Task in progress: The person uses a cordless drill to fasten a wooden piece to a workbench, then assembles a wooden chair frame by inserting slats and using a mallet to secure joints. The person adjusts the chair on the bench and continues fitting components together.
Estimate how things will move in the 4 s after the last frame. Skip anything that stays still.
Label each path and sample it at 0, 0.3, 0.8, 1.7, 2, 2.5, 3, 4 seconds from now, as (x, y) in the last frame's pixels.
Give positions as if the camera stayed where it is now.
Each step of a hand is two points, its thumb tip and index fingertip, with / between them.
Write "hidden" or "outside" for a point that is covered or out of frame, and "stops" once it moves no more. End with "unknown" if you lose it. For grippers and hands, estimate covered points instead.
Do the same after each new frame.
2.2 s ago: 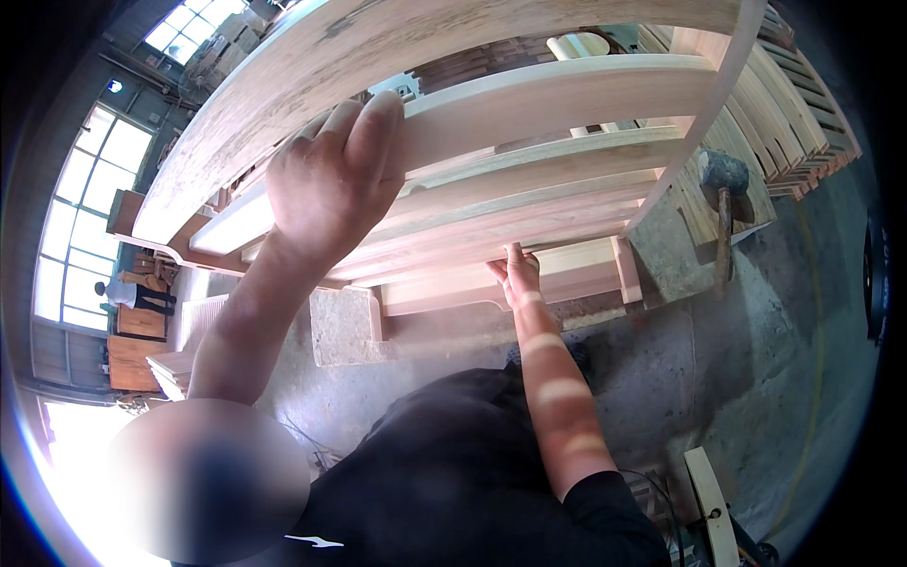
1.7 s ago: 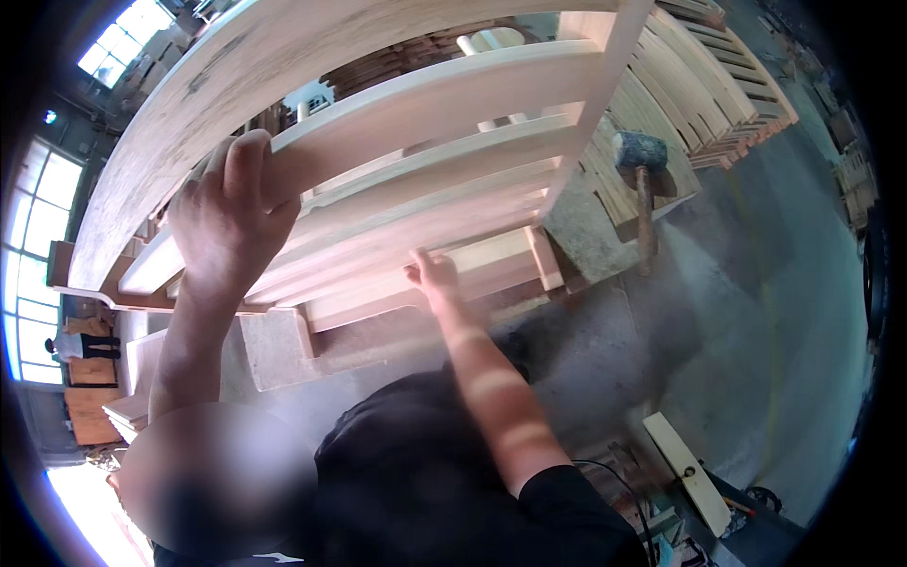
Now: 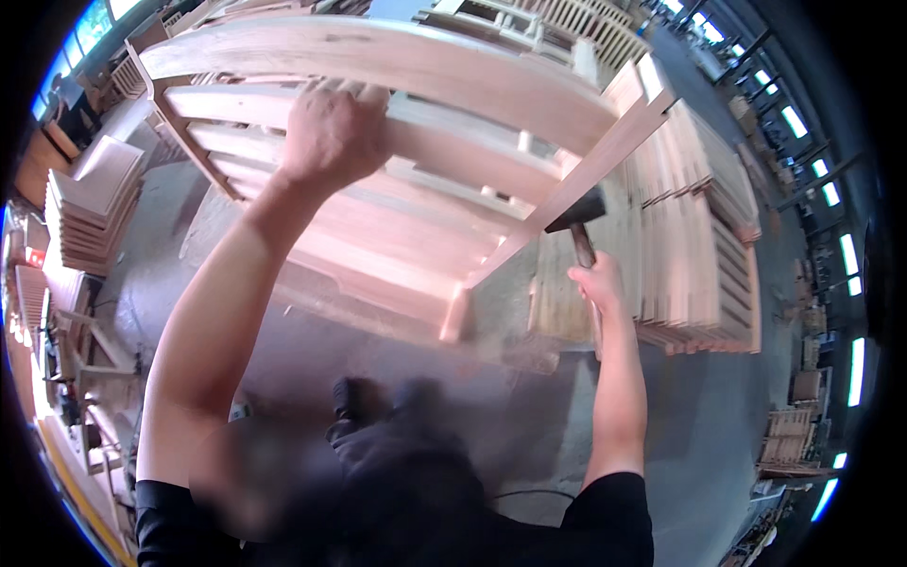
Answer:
slatted wooden chair frame: (380, 196) (376, 189) (350, 202) (358, 204) (351, 212) (289, 182) (178, 136) (194, 134)
rubber mallet with wooden handle: (580, 227) (795, 175) hidden (712, 49) (713, 59) (723, 119) (295, 286) (193, 236)
left hand: (376, 124)/(375, 104) (394, 115)/(389, 112) (404, 109)/(409, 100) (399, 105)/(391, 100) (387, 127)/(395, 95) (150, 51)/(136, 41) (169, 70)/(205, 49) (168, 98)/(199, 63)
right hand: (576, 271)/(584, 270) (759, 201)/(767, 201) unknown

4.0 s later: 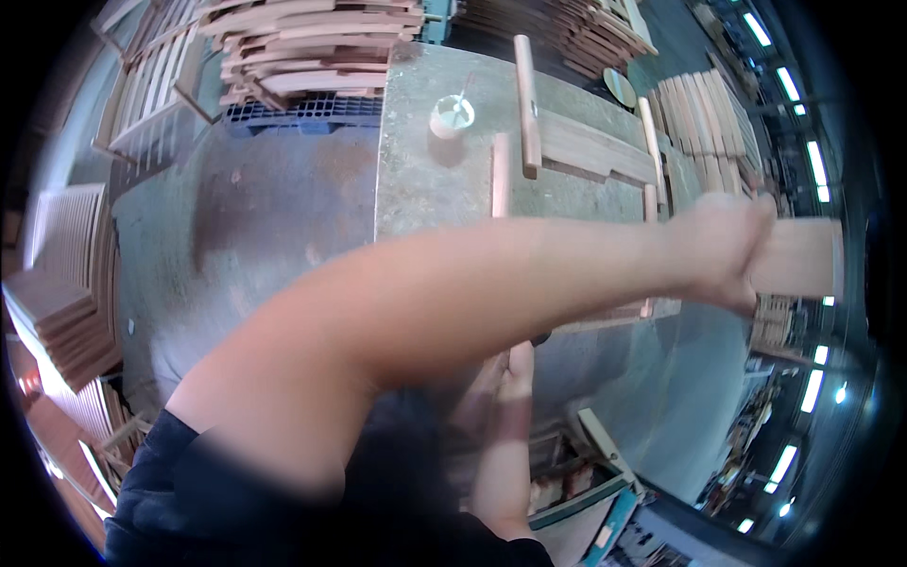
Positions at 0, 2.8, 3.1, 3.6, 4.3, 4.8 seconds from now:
slatted wooden chair frame: (631, 262) (618, 278) (611, 259) (632, 280) (703, 320) (736, 301)
rubber mallet with wooden handle: (524, 347) (449, 254) (469, 206) (467, 218) (499, 344) (720, 452)
left hand: (742, 295)/(749, 231) (786, 228)/(779, 184) (756, 145)/(755, 131) (746, 163)/(743, 173) (739, 260)/(737, 198) (729, 262)/(736, 212)
right hand: (509, 323)/(505, 333) (439, 240)/(431, 248) (458, 194)/(450, 199) (453, 207)/(449, 214) (474, 363)/(486, 354) (696, 466)/(701, 463)

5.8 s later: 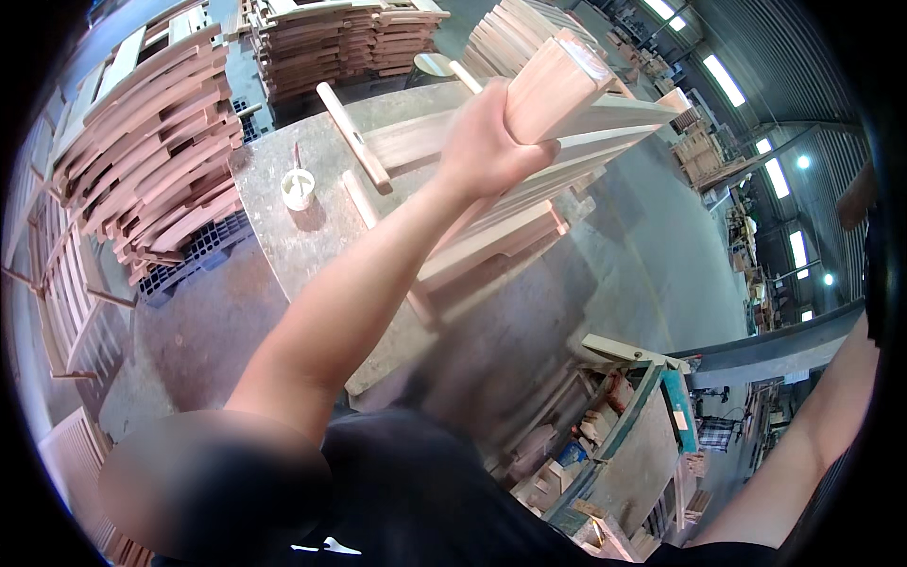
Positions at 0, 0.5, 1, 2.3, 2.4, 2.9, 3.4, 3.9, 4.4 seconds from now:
slatted wooden chair frame: (524, 184) (529, 182) (531, 178) (555, 166) (552, 163) (580, 155) (577, 171) (577, 180) (580, 178)
rubber mallet with wooden handle: (857, 196) (665, 51) (857, 168) (566, 321) (570, 305) (584, 199) (556, 151) (567, 149) (567, 149)
wooden side panel with two round legs: (411, 142) (411, 142) (411, 142) (411, 142) (411, 142) (411, 142) (411, 142) (413, 141) (432, 125)
left hand: (545, 145)/(519, 100) (539, 138)/(509, 105) (540, 139)/(509, 100) (604, 199)/(618, 168) (615, 190)/(630, 156) (682, 140)/(690, 109) (660, 87)/(642, 98) (665, 102)/(652, 115) (659, 105)/(648, 118)
right hand: (787, 138)/(789, 123) (702, 106)/(709, 92) (802, 157)/(802, 130) (561, 349)/(560, 341) (565, 329)/(564, 321) (578, 212)/(580, 211) (556, 159)/(559, 160) (496, 134)/(495, 130) (511, 112)/(508, 113)

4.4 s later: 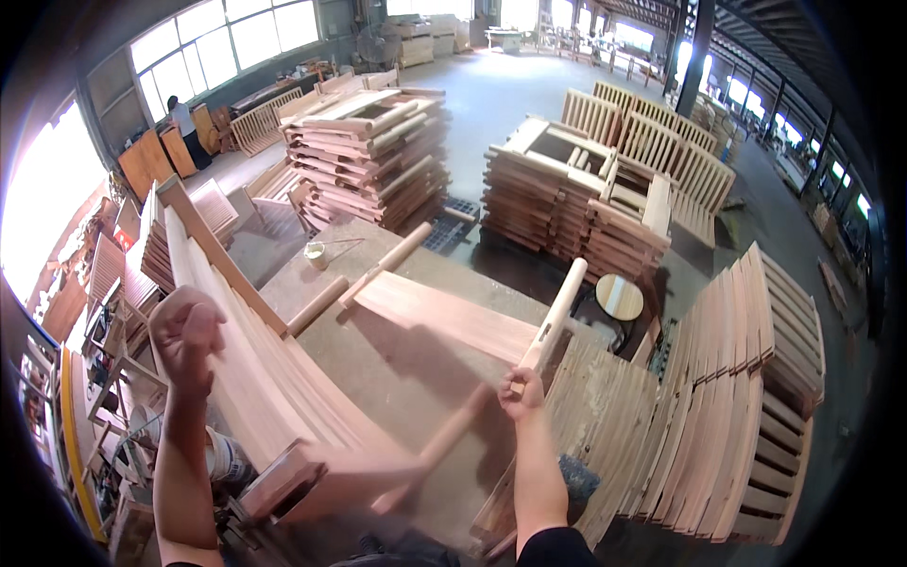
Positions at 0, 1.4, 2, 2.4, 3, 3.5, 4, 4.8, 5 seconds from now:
slatted wooden chair frame: (291, 397) (283, 370) (283, 370) (283, 370) (283, 370) (283, 370) (283, 370) (283, 370) (278, 377)
wooden side panel with two round legs: (446, 315) (103, 101) (96, 156) (143, 5) (376, 47) (408, 135) (408, 150) (406, 206) (408, 259)

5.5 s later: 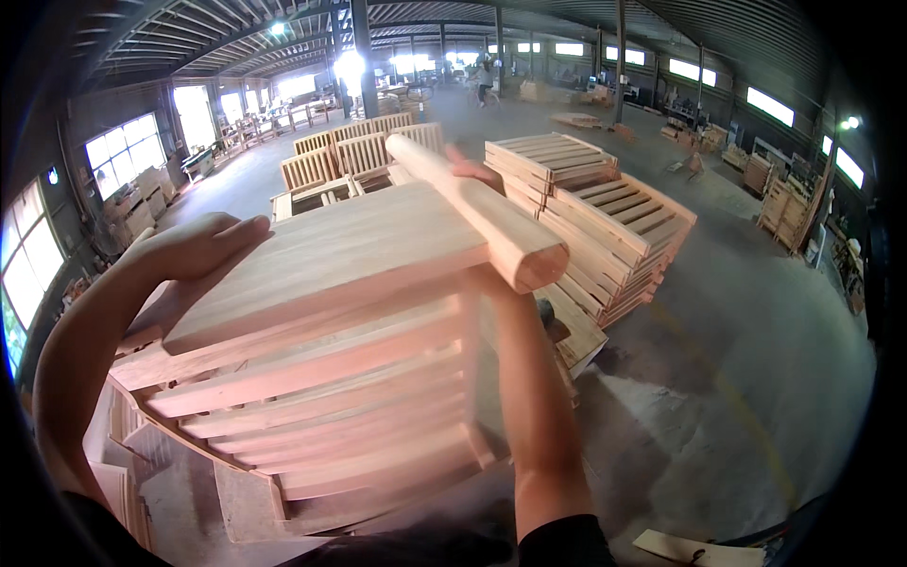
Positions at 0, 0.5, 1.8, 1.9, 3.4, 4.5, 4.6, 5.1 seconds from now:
rubber mallet with wooden handle: (544, 316) (544, 316) (544, 316) (544, 316) (544, 316) (544, 316) (544, 316) (526, 340)
wooden side panel with two round legs: (326, 255) (311, 235) (297, 238) (303, 242) (294, 261) (280, 252) (297, 265) (285, 323)
left hand: (269, 220)/(247, 252) (322, 163)/(319, 210) (283, 161)/(271, 202) (291, 161)/(282, 205) (246, 159)/(241, 232) (279, 204)/(252, 227) (297, 198)/(270, 224) (288, 227)/(257, 277)
right hand: (458, 228)/(455, 174) (423, 234)/(444, 171) (415, 222)/(443, 164) (414, 223)/(439, 165) (410, 225)/(443, 157) (408, 234)/(439, 165) (414, 243)/(448, 171) (527, 359)/(538, 355)

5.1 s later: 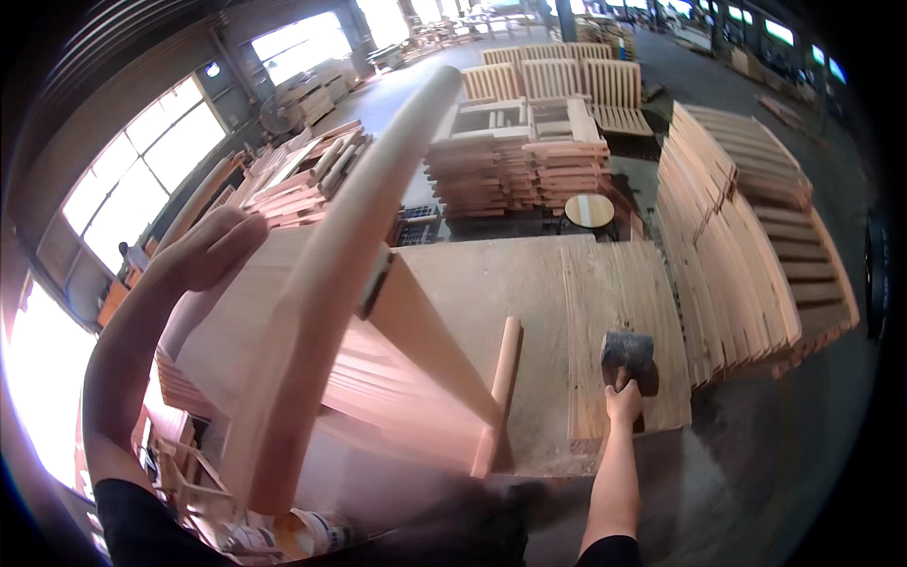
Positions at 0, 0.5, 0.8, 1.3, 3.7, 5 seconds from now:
slatted wooden chair frame: (397, 369) (397, 369) (397, 369) (397, 369) (279, 359) (185, 397)
rubber mallet with wooden handle: (625, 364) (694, 267) hidden (319, 27) (598, 414) (598, 414)
wooden side panel with two round legs: (248, 312) (265, 292) (257, 290) (276, 273) (209, 262) (121, 418)
left hand: (262, 221)/(248, 257) (303, 193)/(303, 226) (299, 198)/(303, 229) (314, 189)/(321, 218) (176, 258)/(171, 250) (125, 414)/(126, 418)
right hand: (610, 387)/(625, 389) (674, 297)/(688, 281) unknown

